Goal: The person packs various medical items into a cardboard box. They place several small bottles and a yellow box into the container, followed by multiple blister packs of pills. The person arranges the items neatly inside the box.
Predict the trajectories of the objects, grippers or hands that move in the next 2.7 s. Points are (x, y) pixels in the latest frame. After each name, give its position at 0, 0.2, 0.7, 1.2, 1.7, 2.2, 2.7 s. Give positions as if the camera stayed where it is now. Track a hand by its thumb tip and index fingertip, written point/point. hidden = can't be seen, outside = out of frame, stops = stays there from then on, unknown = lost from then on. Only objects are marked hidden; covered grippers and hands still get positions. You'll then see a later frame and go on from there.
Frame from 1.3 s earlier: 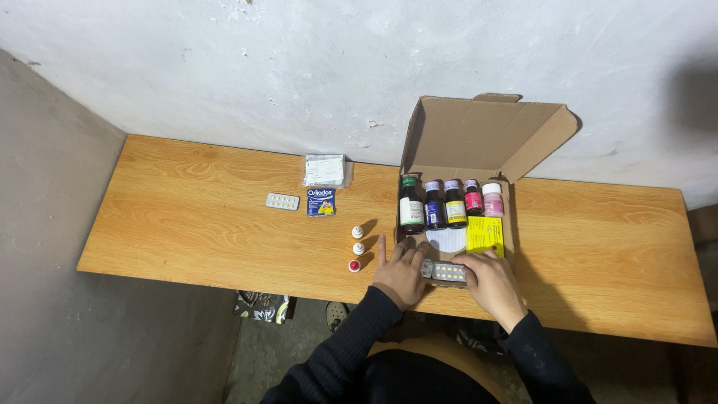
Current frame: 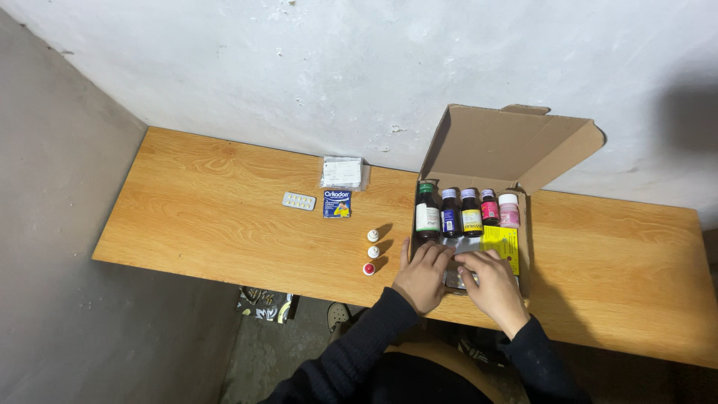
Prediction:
silver blister pack of small round pills: (298, 201) (298, 201) (298, 201) (295, 192) (291, 190) (344, 209) (464, 229)
left hand: (445, 289)/(451, 247) (423, 265)/(435, 228) (298, 252)/(283, 216) (284, 257)/(268, 223) (280, 254)/(259, 218) (325, 224)/(314, 197) (430, 248)/(437, 221)
right hand: (463, 269)/(458, 257) (438, 250)/(437, 236) (303, 210)/(301, 193) (288, 204)/(287, 185) (285, 201)/(280, 185) (337, 220)/(328, 199) (469, 242)/(468, 221)

